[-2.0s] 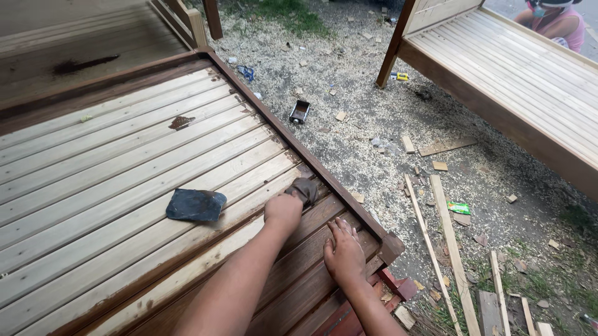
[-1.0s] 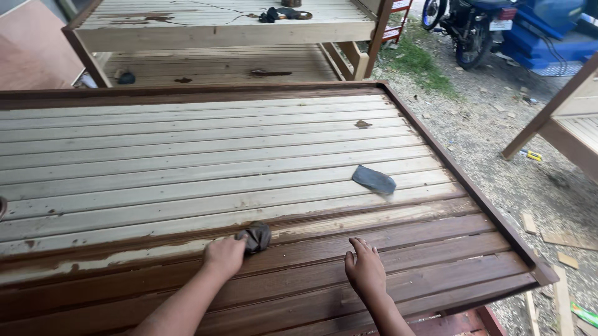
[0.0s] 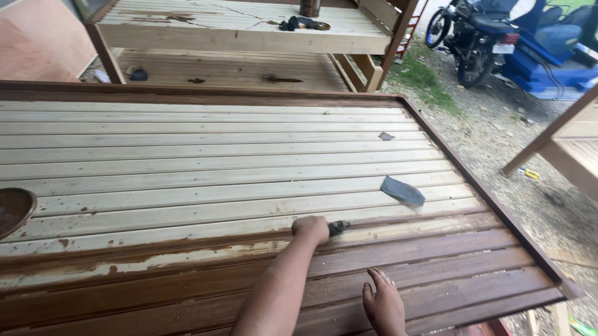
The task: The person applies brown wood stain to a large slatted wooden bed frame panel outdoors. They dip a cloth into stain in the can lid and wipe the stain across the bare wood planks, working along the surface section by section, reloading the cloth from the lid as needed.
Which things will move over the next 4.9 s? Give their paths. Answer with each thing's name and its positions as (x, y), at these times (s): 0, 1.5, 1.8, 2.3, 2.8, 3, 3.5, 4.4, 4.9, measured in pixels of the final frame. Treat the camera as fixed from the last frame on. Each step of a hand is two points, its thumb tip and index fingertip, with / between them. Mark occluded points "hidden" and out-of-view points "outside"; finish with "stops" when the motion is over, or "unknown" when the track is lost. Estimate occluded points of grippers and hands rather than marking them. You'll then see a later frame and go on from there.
brush wrapped in a stained brown cloth: (335, 228) (226, 252) (108, 263) (65, 212) (84, 214) (81, 213) (69, 200) (65, 197) (64, 217)
left hand: (321, 232)/(318, 230) (212, 254)/(204, 256) (87, 267)/(93, 263) (36, 225)/(52, 214) (57, 222)/(70, 217) (55, 217)/(71, 213) (49, 207)/(58, 205) (40, 198)/(45, 197) (41, 214)/(47, 218)
right hand: (367, 283)/(371, 268) (275, 265)/(281, 250) (203, 264)/(209, 249) (139, 269)/(148, 250) (173, 268)/(183, 251) (174, 270)/(183, 252) (174, 263)/(184, 246) (184, 265)/(196, 249) (189, 263)/(199, 247)

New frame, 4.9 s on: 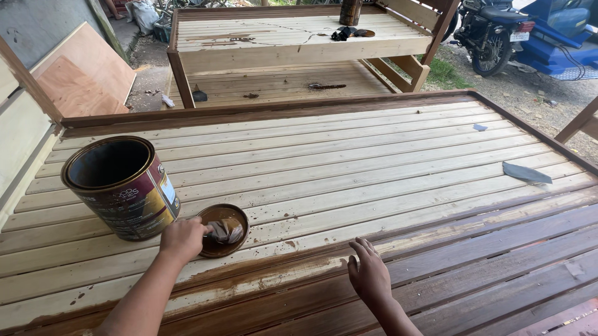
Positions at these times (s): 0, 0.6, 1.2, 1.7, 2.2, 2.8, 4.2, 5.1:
brush wrapped in a stained brown cloth: (221, 231) (228, 224) (218, 236) (212, 220) (325, 208) (450, 218) (545, 205) (555, 203)
left hand: (205, 229)/(206, 232) (209, 224)/(209, 226) (197, 243)/(203, 232) (205, 231)/(209, 231) (314, 221)/(317, 229) (436, 226)/(439, 238) (532, 214)/(533, 207) (545, 203)/(540, 207)
right hand: (353, 258)/(354, 243) (346, 252)/(346, 238) (338, 256)/(338, 241) (354, 263)/(355, 247) (415, 265)/(416, 249) (514, 286)/(515, 273) (583, 250)/(582, 242) outside

